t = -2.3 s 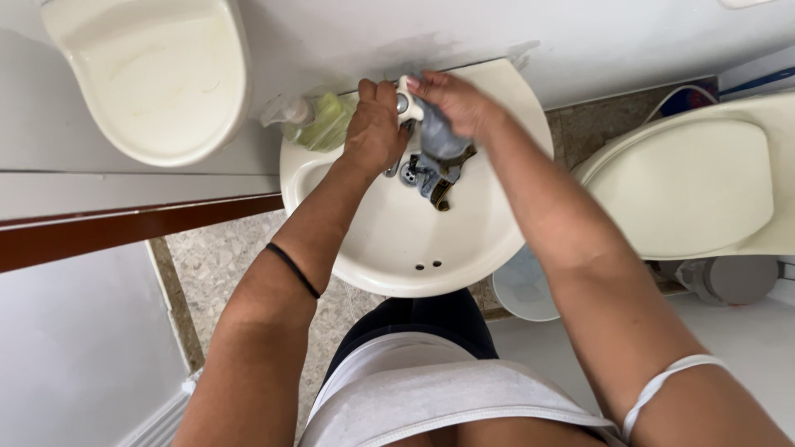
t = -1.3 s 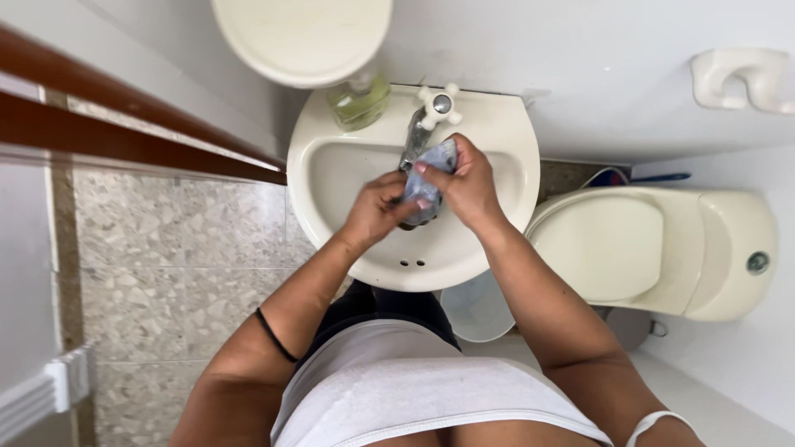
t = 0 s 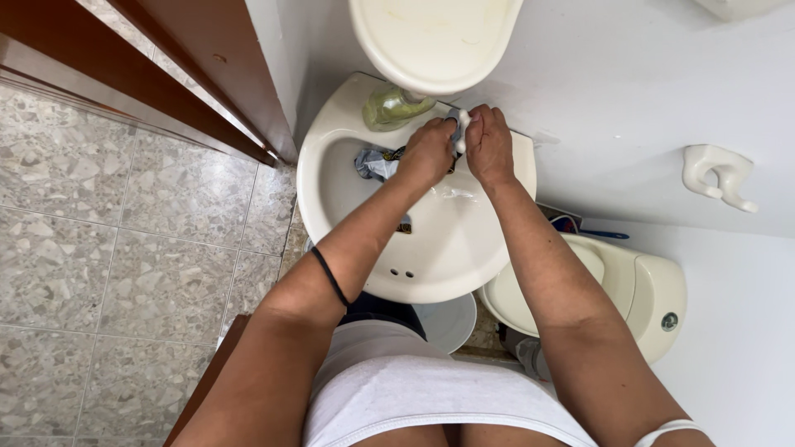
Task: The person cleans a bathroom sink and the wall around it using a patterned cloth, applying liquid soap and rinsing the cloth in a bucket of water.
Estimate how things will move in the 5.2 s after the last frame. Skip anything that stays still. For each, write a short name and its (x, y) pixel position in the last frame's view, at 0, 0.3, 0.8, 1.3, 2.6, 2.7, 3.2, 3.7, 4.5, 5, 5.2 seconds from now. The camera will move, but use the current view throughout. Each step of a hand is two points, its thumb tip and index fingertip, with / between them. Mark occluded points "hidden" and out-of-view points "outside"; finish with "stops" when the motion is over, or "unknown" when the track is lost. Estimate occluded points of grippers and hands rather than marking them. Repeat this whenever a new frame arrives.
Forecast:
blue-grey patterned cloth: (388, 161) (388, 162) (386, 158) (386, 161) (390, 161) (392, 159) (426, 218) (468, 230) (475, 168) (479, 156) (482, 166)
left hand: (448, 137)/(452, 134) (454, 123)/(451, 126) (451, 126)/(454, 128) (448, 123)/(451, 124) (470, 130)/(463, 138) (474, 129)/(467, 130) (454, 191)/(439, 201) (472, 206)/(458, 191) (482, 111)/(474, 113) (462, 106)/(467, 114) (465, 108)/(471, 117)
right hand: (477, 115)/(471, 115) (477, 117)/(471, 115) (478, 116)/(472, 114) (477, 116)/(472, 114) (479, 114)/(472, 115) (479, 111)/(472, 113) (479, 177)/(466, 179) (478, 191)/(441, 194) (496, 157)/(507, 153) (465, 159)/(477, 157) (469, 161)/(481, 163)

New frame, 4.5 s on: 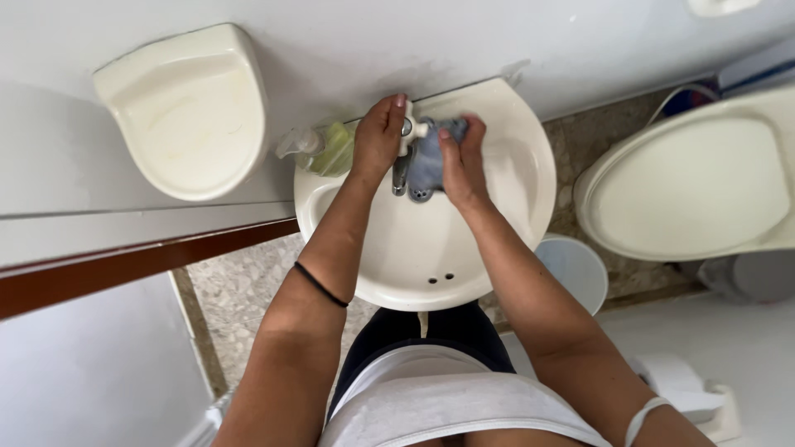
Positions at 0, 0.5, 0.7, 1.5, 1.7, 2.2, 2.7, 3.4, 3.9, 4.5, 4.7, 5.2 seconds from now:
blue-grey patterned cloth: (431, 154) (426, 142) (430, 151) (407, 116) (419, 141) (400, 112) (439, 111) (532, 121) (548, 200) (345, 147) (287, 204) (364, 262)
pump bottle of yellow-green liquid soap: (323, 149) (323, 149) (323, 149) (323, 149) (323, 149) (323, 149) (323, 149) (323, 149) (333, 165) (245, 268) (231, 275) (279, 239)
left hand: (401, 101)/(404, 104) (392, 104)/(406, 105) (395, 104)/(411, 105) (396, 106)/(411, 106) (396, 107)/(412, 109) (382, 95)/(409, 94) (389, 134)/(399, 113) (333, 173)/(281, 165) (315, 154)/(307, 149) (243, 261)/(233, 261) (233, 269)/(222, 268) (298, 232)/(282, 225)
right hand: (442, 133)/(458, 118) (415, 153)/(423, 145) (415, 155)/(424, 150) (402, 142)/(412, 127) (411, 162)/(422, 151) (412, 100)/(419, 93) (428, 153)/(429, 123) (510, 138)/(534, 110) (524, 210)/(550, 204) (332, 150)/(354, 128) (288, 193)/(283, 173) (324, 268)/(330, 232)

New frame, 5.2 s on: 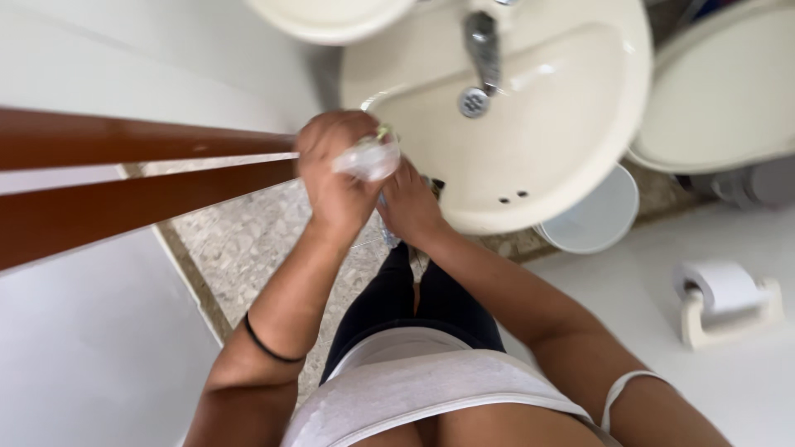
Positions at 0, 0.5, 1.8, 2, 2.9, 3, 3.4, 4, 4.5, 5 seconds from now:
blue-grey patterned cloth: (429, 190) (458, 208) outside outside outside (425, 29) (407, 72) outside outside outside
pump bottle of yellow-green liquid soap: (375, 149) (408, 33) (379, 40) stops
left hand: (391, 141)/(374, 132) (414, 6)/(395, 15) (342, 69)/(367, 36) (350, 75)/(377, 48) (348, 117)/(366, 95) (347, 114)/(367, 90) (417, 118)/(417, 67) (449, 123)/(427, 64) (477, 131)/(453, 71) (377, 99)/outside
right hand: (381, 202)/(386, 159) (451, 212)/(457, 203) outside outside outside outside (414, 16)/outside outside outside outside

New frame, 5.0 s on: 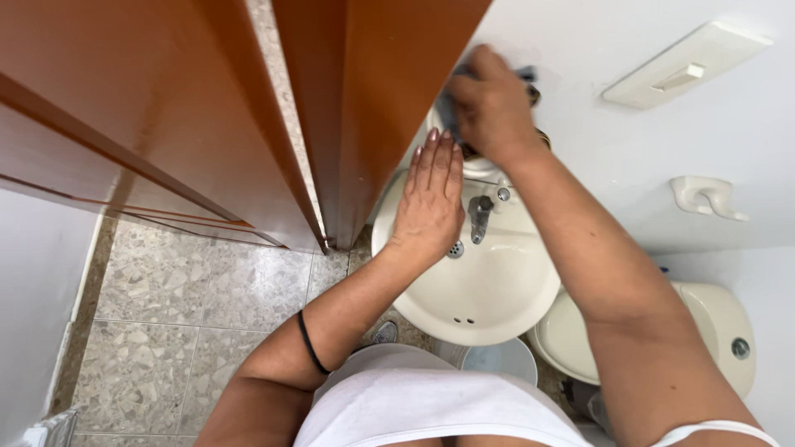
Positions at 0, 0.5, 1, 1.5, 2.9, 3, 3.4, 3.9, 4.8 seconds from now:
blue-grey patterned cloth: (455, 104) (467, 108) (488, 157) (473, 181) (557, 413) (536, 409) (475, 376) (446, 369) (503, 389)
white plastic bucket: (499, 364) (499, 364) (499, 364) (499, 364) (499, 364) (499, 364) (506, 382) (474, 390) (475, 377)
left hand: (452, 200)/(452, 144) (449, 191)/(450, 145) (448, 188)/(455, 147) (438, 248)/(425, 195) (534, 402)/(536, 389) (520, 399)/(524, 384) (474, 377)/(474, 372) (452, 356)/(451, 351) (510, 386)/(510, 382)
right hand: (462, 99)/(445, 86) (474, 97)/(461, 80) (514, 133)/(516, 126) (492, 172)/(501, 157) (568, 417)/(582, 415) (544, 416)/(554, 415) (475, 389)/(473, 390) (434, 346)/(444, 351) (509, 394)/(503, 378)

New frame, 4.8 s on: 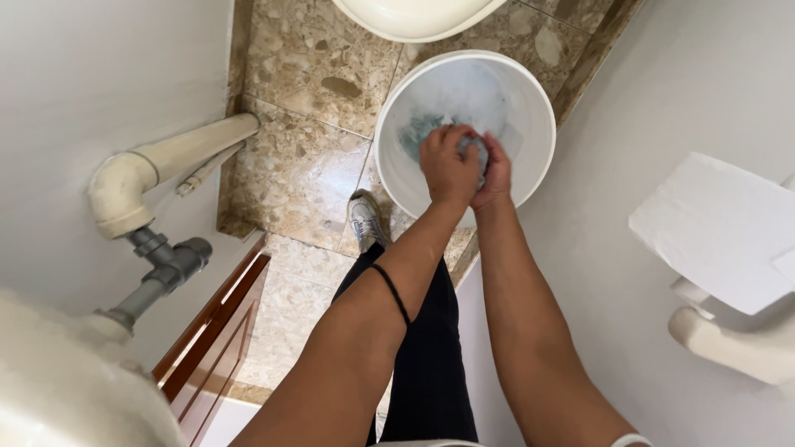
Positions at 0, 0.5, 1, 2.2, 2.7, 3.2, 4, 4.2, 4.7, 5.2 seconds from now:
blue-grey patterned cloth: (473, 151) (474, 146) (450, 232) hidden hidden hidden hidden hidden hidden hidden
left hand: (471, 142)/(467, 131) (486, 142)/(473, 155) (408, 190)/(415, 178) unknown
right hand: (493, 132)/(462, 129) (491, 139)/(473, 143) (490, 177)/(453, 154) unknown

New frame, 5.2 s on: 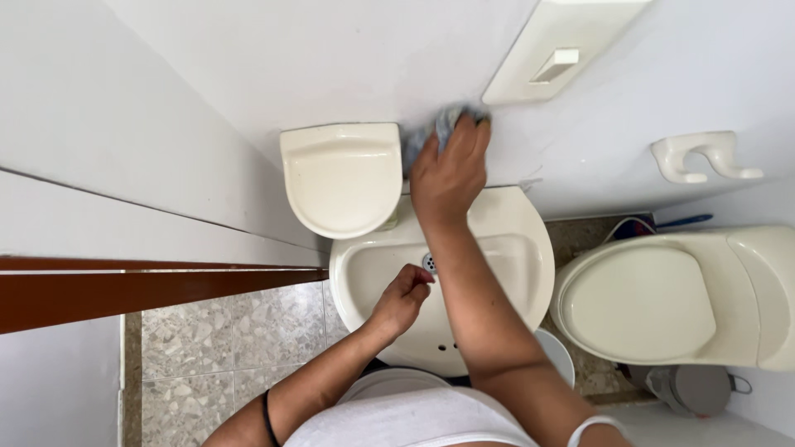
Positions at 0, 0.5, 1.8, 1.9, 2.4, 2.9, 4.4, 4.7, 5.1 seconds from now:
blue-grey patterned cloth: (445, 127) (501, 137) (506, 163) (555, 123) (448, 167) (486, 181) (419, 161) (401, 182) (409, 183)
pump bottle of yellow-green liquid soap: (391, 220) (391, 220) (391, 220) (391, 220) (391, 220) (391, 220) (289, 328) (309, 317) (318, 298)
left hand: (424, 285)/(427, 279) (406, 286)/(412, 280) (419, 297)/(424, 289) (421, 293)/(424, 285) (454, 247)/(428, 215) (417, 247)/(369, 235) (275, 306)/(287, 315) (296, 300)/(306, 305) (304, 283)/(314, 286)
right hand: (436, 128)/(466, 103) (499, 134)/(533, 115) (540, 155)/(551, 155) (566, 124)/(594, 122) (429, 191)/(422, 181) (476, 205)/(464, 194) (380, 155)/(410, 152) (375, 178)/(400, 177) (396, 185)/(414, 185)

